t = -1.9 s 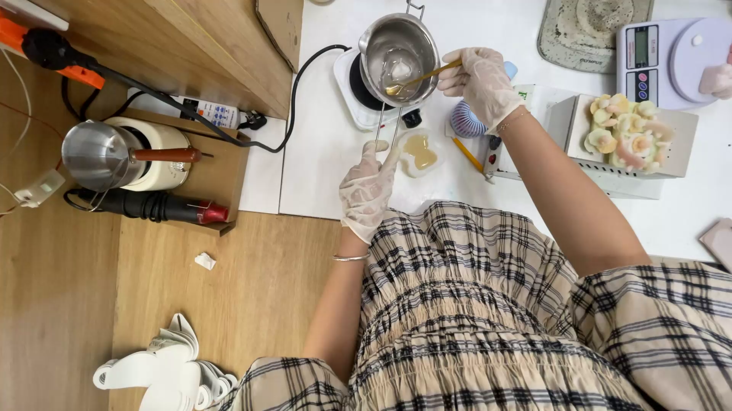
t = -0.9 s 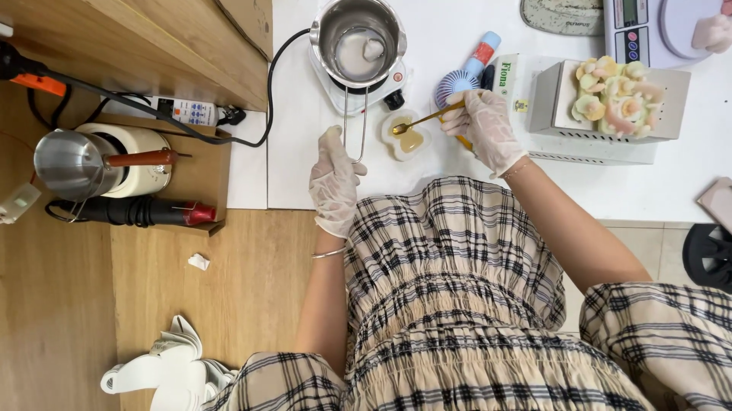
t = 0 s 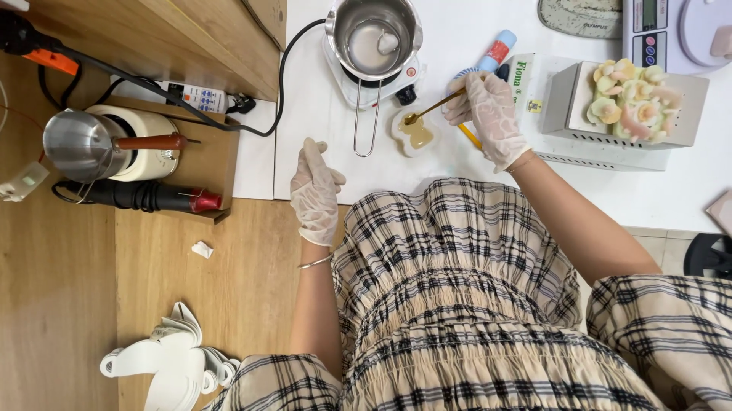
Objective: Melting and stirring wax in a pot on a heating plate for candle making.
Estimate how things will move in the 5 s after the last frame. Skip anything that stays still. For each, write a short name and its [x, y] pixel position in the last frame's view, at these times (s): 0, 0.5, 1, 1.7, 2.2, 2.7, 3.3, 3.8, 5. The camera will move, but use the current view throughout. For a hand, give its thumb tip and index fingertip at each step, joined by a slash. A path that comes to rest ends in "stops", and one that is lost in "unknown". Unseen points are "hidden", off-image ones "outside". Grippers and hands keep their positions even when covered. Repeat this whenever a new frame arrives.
long gold spoon: [436, 105] [420, 37] [431, 32] [435, 47] [438, 107] [428, 109] [423, 108] [429, 113] [404, 44]
left hand: [311, 142]/[328, 148] [377, 134]/[366, 129] [385, 134]/[379, 143] [381, 133]/[374, 139] [340, 129]/[353, 133] [307, 147]/[324, 151] [306, 147]/[324, 153] [307, 147]/[327, 154] [293, 164]/[315, 171]
right hand: [474, 72]/[456, 91] [465, 6]/[443, 23] outside/[447, 12] [483, 20]/[463, 29] [482, 78]/[465, 91] [465, 76]/[449, 94] [448, 76]/[436, 91] [447, 104]/[439, 107] [445, 2]/[426, 20]

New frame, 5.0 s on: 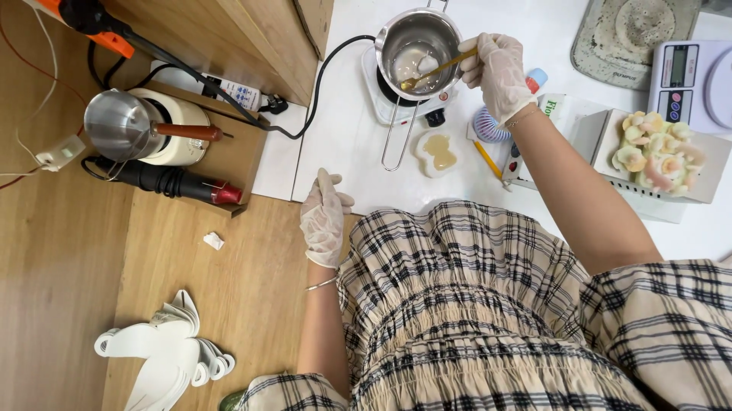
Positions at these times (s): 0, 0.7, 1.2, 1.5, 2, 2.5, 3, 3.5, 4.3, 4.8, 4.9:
long gold spoon: [440, 69] [475, 130] [455, 129] [471, 117] [467, 61] [464, 72] [490, 81] [474, 133] [469, 135] [451, 61] [439, 70]
left hand: [323, 171]/[342, 180] [405, 129]/[405, 136] [410, 132]/[399, 145] [410, 133]/[396, 147] [413, 147]/[399, 143] [416, 144]/[400, 144] [409, 135]/[395, 148] [410, 135]/[399, 144] [358, 147]/[371, 151] [346, 164]/[359, 170] [343, 166]/[358, 172]
right hand: [485, 33]/[465, 48] [525, 99]/[505, 115] [490, 100]/[474, 115] [514, 86]/[495, 100] [513, 26]/[490, 44] [519, 45]/[491, 58] [554, 52]/[523, 67] [522, 106]/[503, 120] [512, 115]/[499, 125] [473, 55]/[467, 56] [460, 52]/[453, 56]

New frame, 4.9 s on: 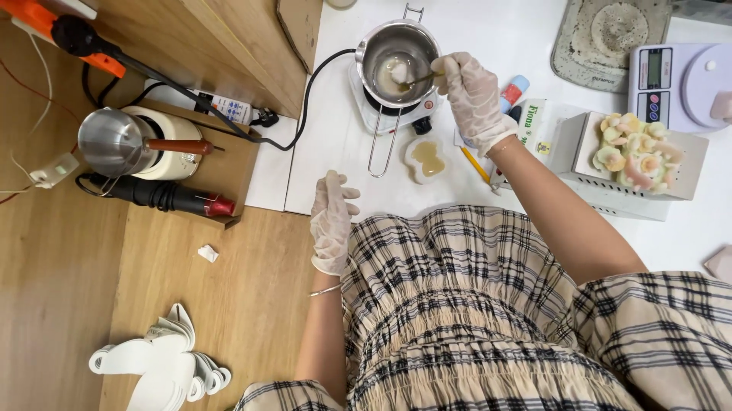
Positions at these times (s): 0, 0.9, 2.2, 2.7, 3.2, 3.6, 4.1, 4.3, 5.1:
long gold spoon: [423, 79] [421, 69] [413, 68] [420, 69] [402, 83] [411, 75] [420, 67] [426, 62] [424, 69]
left hand: [331, 174]/[346, 180] [319, 183]/[336, 188] [318, 193]/[333, 199] [317, 194]/[333, 200] [316, 197]/[331, 201] stops
right hand: [443, 62]/[437, 65] [439, 56]/[435, 59] [426, 71]/[423, 65] [444, 58]/[439, 59] [425, 71]/[419, 73] [432, 61]/[428, 62] [440, 67]/[437, 64] stops

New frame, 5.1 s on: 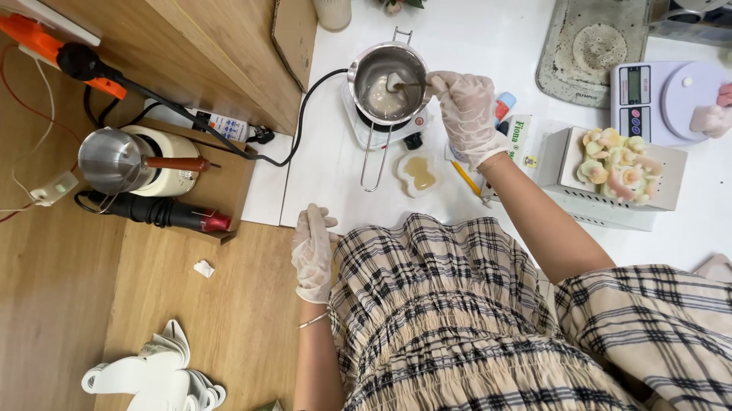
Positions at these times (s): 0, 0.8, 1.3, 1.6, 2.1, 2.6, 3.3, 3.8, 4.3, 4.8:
long gold spoon: [415, 85] [419, 90] [404, 97] [408, 104] [414, 91] [416, 100] [415, 91] [424, 92] [455, 151] [442, 158]
left hand: [312, 209]/[328, 212] [315, 209]/[330, 213] [317, 210]/[330, 215] [318, 209]/[331, 214] [319, 209]/[331, 213] [320, 209]/[332, 213] [321, 208]/[331, 212] [323, 206]/[334, 212] [334, 203]/[341, 210] [332, 204]/[340, 210]
right hand: [433, 79]/[430, 79] [433, 83]/[429, 85] [420, 95]/[418, 92] [421, 99]/[419, 99] [437, 90]/[429, 86] [434, 90]/[426, 90] [449, 68]/[435, 82] [466, 75]/[452, 86] [495, 129]/[481, 142] [462, 158]/[457, 155]

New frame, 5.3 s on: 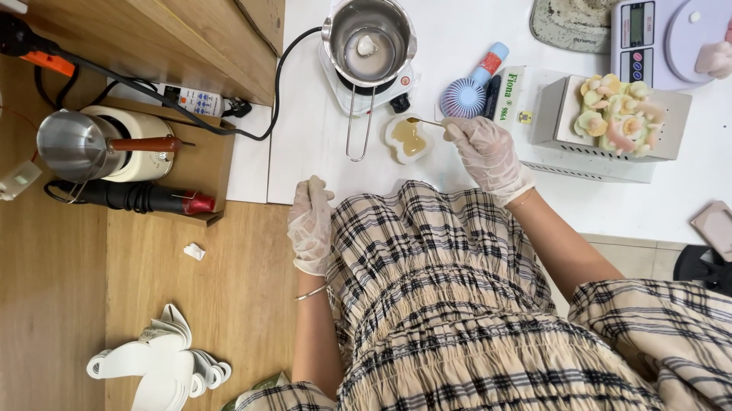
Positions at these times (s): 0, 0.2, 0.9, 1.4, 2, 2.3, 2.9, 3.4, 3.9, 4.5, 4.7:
long gold spoon: [431, 122] [422, 130] [416, 138] [417, 139] [431, 132] [437, 127] [411, 42] [409, 35] [404, 59] [436, 94] [437, 117]
left hand: [315, 179]/[323, 184] [315, 179]/[323, 185] [314, 180]/[322, 185] [314, 181]/[324, 186] [316, 181]/[325, 186] [317, 181]/[325, 186] [366, 126]/[343, 115] [371, 122]/[363, 131] [370, 122]/[362, 126] stops
right hand: [450, 129]/[447, 126] [435, 140]/[433, 131] [435, 158]/[429, 144] [437, 159]/[434, 147] [446, 150]/[444, 138] [458, 143]/[458, 138] [447, 27]/[437, 35] [444, 7]/[431, 18] [449, 25]/[431, 42] [493, 68]/[473, 81] [481, 94]/[463, 106]

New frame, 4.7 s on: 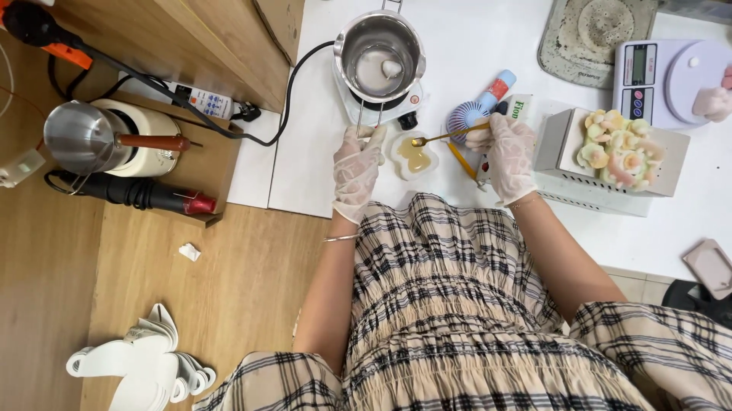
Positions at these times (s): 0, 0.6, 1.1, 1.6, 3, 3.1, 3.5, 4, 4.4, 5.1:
steel melting pot with wire handle: [380, 56] [381, 56] [390, 56] [397, 58] [381, 59] [381, 59] [382, 58] [387, 60] [390, 61] [395, 60]
long gold spoon: [452, 134] [436, 136] [464, 78] [437, 66] [447, 135] [447, 135] [439, 138] [470, 101] [427, 64] [426, 72]
right hand: [497, 114]/[478, 124] [488, 112]/[473, 124] [529, 55]/[497, 67] [476, 34]/[456, 52] [491, 102]/[473, 120] [489, 103]/[472, 121] [487, 102]/[474, 119] [537, 66]/[505, 88] [475, 29]/[453, 47] [475, 35]/[454, 54]

